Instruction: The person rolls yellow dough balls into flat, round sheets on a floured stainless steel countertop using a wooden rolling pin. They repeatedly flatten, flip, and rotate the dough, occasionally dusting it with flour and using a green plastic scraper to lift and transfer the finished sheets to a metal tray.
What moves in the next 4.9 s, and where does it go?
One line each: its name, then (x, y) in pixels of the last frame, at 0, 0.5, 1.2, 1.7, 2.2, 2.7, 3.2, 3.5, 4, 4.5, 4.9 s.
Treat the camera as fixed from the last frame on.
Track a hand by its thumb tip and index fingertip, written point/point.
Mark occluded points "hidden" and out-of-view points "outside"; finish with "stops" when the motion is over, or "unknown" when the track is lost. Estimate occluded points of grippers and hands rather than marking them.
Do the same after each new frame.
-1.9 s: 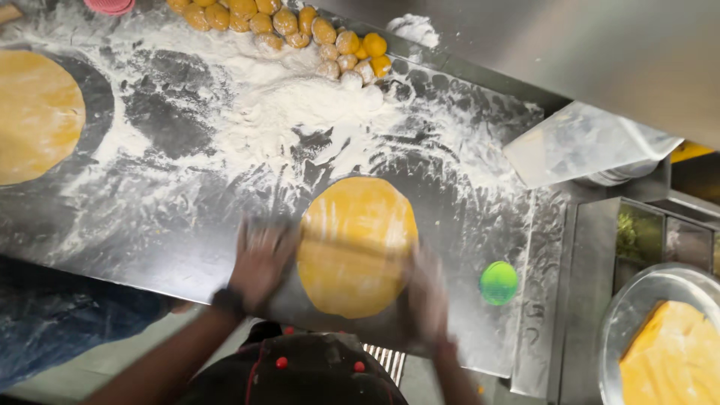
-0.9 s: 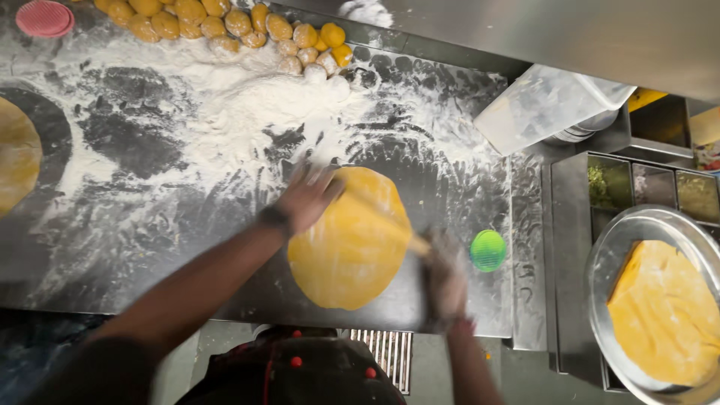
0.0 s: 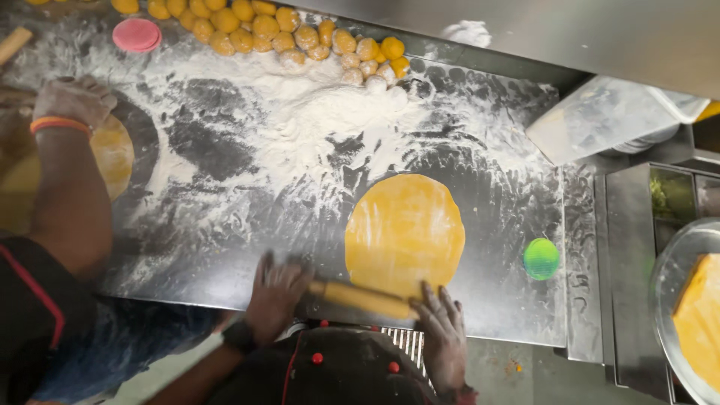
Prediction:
wooden rolling pin: (366, 299) (405, 273) (407, 292) (382, 231) (299, 178) stops
round green plastic scraper: (541, 259) (541, 259) (541, 259) (541, 259) (540, 240) (484, 231) (507, 244) (457, 186) (387, 171) (366, 255) (434, 243)
left hand: (293, 286)/(314, 260) (344, 294)/(354, 265) (326, 313)/(341, 285) (319, 255)/(318, 226) (269, 213)/(262, 207) (440, 239)/(444, 220) (376, 261)/(370, 224) (339, 273)/(336, 235) (322, 277)/(323, 238) (321, 277)/(326, 235) (329, 276)/(337, 239)
right hand: (422, 314)/(414, 294) (478, 265)/(464, 249) (471, 277)/(454, 266) (437, 217)/(428, 204) (529, 245)/(561, 224) (488, 237)/(507, 225) (482, 262)/(500, 237) (429, 220)/(453, 190) (357, 220)/(374, 182) (345, 297)/(362, 260) (413, 275)/(436, 248)

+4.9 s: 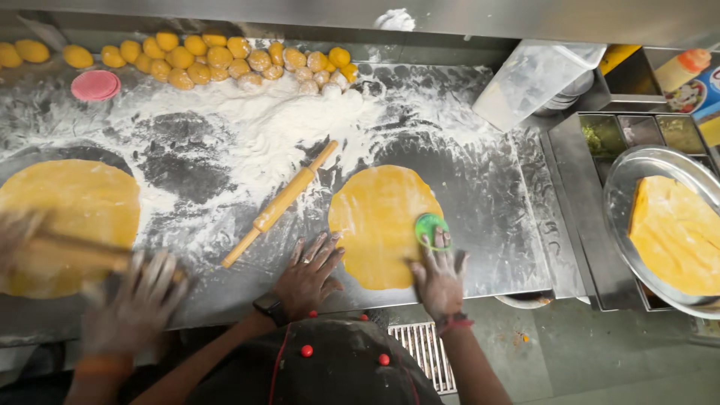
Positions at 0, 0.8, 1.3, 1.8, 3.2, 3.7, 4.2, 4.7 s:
round yellow dough sheet: (385, 227) (385, 227) (391, 231) (380, 264) (584, 137) stops
round green plastic scraper: (431, 231) (463, 191) (479, 188) stops
left hand: (342, 288)/(340, 251) (356, 280)/(351, 247) (319, 254)/(333, 240) (354, 233)/(358, 213) (343, 259)/(340, 230) (294, 303)/(279, 287) (316, 222)/(324, 208) (323, 157)/(350, 146)
right hand: (418, 266)/(433, 235) (474, 196)/(481, 190) (415, 183)/(420, 177) (390, 242)/(382, 238) (439, 210)/(436, 201) (342, 120)/(345, 91) (358, 168)/(340, 152) (337, 168)/(326, 137)

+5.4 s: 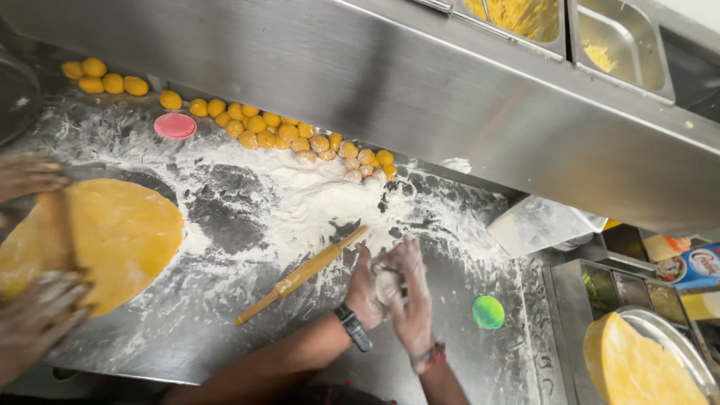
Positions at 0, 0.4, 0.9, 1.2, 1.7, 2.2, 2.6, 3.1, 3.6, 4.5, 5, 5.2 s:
wooden rolling pin: (305, 272) (310, 268) (341, 312) (347, 323) (333, 325) (337, 349) (345, 358) (341, 365) (394, 315) (385, 261) (387, 267) (392, 329)
flour-coated yellow dough piece: (388, 286) (415, 237) (444, 202) (439, 203) (449, 194) (401, 210) (412, 281) (422, 282) (458, 299) stops
left hand: (361, 243)/(402, 252) (341, 266)/(320, 241) (340, 326)/(336, 303) (352, 335)/(344, 311) (331, 342)/(325, 312) (320, 355)/(321, 324) (317, 361)/(325, 325) (316, 368)/(325, 334) (384, 320)/(378, 285) (356, 278)/(355, 249) (348, 275)/(355, 255) (346, 342)/(357, 308)
right hand: (380, 288)/(393, 251) (388, 241)/(385, 230) (388, 227)/(389, 201) (399, 209)/(398, 193) (395, 229)/(401, 197) (395, 212)/(395, 198) (397, 312)/(405, 283) (371, 310)/(381, 275) (449, 330)/(444, 309) (444, 264)/(433, 254) (450, 273)/(427, 262) (460, 324)/(443, 312)

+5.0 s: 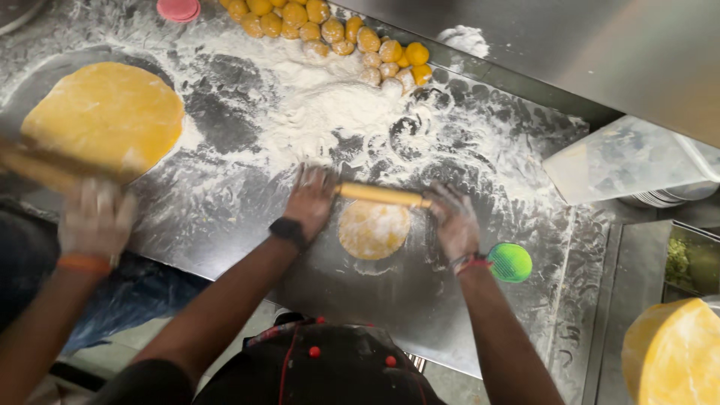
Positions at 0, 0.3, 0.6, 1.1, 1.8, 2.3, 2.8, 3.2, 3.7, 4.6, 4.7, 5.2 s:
wooden rolling pin: (378, 195) (367, 258) (373, 189) (364, 196) (368, 223) (368, 194) (363, 188) (362, 255) (359, 280) (364, 206) (362, 256) (366, 217)
left hand: (324, 194)/(334, 174) (307, 261)/(323, 230) (324, 191)/(328, 169) (307, 196)/(318, 178) (312, 228)/(316, 203) (316, 203)/(320, 178) (310, 200)/(314, 176) (303, 261)/(309, 230) (292, 284)/(305, 250) (310, 212)/(311, 189) (302, 263)/(307, 237) (315, 225)/(311, 197)
right hand: (447, 211)/(422, 195) (440, 268)/(424, 252) (437, 205)/(424, 195) (435, 206)/(413, 194) (439, 235)/(419, 223) (434, 209)/(418, 194) (442, 214)/(426, 207) (431, 261)/(409, 246) (431, 277)/(413, 262) (431, 214)/(417, 199) (438, 255)/(421, 244) (442, 220)/(423, 203)

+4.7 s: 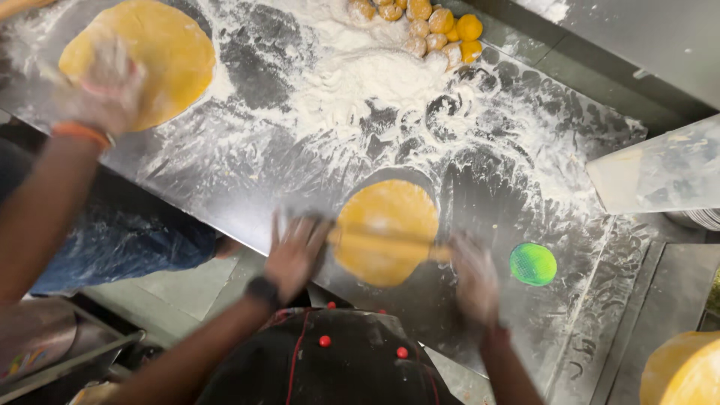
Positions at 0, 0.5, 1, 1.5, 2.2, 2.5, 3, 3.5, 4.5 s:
wooden rolling pin: (384, 244) (395, 204) (402, 178) (399, 186) (400, 178) (371, 280) (383, 247) (291, 131) (302, 140)
left hand: (321, 240)/(331, 214) (341, 203)/(342, 173) (337, 177)/(346, 154) (341, 186)/(345, 160) (342, 184)/(351, 154) (306, 267)/(326, 236) (326, 243)/(337, 215) (254, 178)/(248, 166) (314, 192)/(336, 193)
right hand: (463, 258)/(447, 244) (475, 223)/(459, 201) (476, 215)/(455, 196) (468, 218)/(450, 201) (471, 207)/(455, 189) (451, 308)/(439, 281) (447, 278)/(437, 255) (439, 172)/(471, 154) (429, 231)/(436, 228)

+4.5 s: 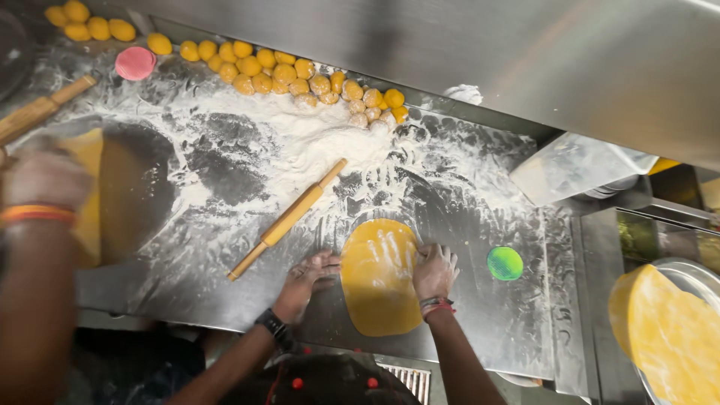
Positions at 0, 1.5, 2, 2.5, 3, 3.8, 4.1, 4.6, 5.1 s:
wooden rolling pin: (290, 217) (287, 201) (295, 204) (295, 207) (391, 249) (385, 300) (399, 228) (395, 236) (397, 288)
flour-coated yellow dough piece: (382, 277) (397, 243) (412, 255) (410, 266) (398, 248) stops
left hand: (318, 257)/(332, 252) (275, 251)/(253, 220) (268, 240)/(257, 214) (271, 240)/(262, 219) (345, 265)/(350, 243) (329, 285)/(344, 259) (333, 226)/(355, 205) (336, 238)/(340, 211) (343, 280)/(363, 252)
right hand: (416, 253)/(420, 249) (351, 262)/(372, 228) (378, 249)/(391, 214) (397, 270)/(399, 233) (461, 247)/(460, 228) (448, 306)/(435, 284) (447, 245)/(441, 231) (458, 252)/(445, 234) (459, 313)/(454, 290)

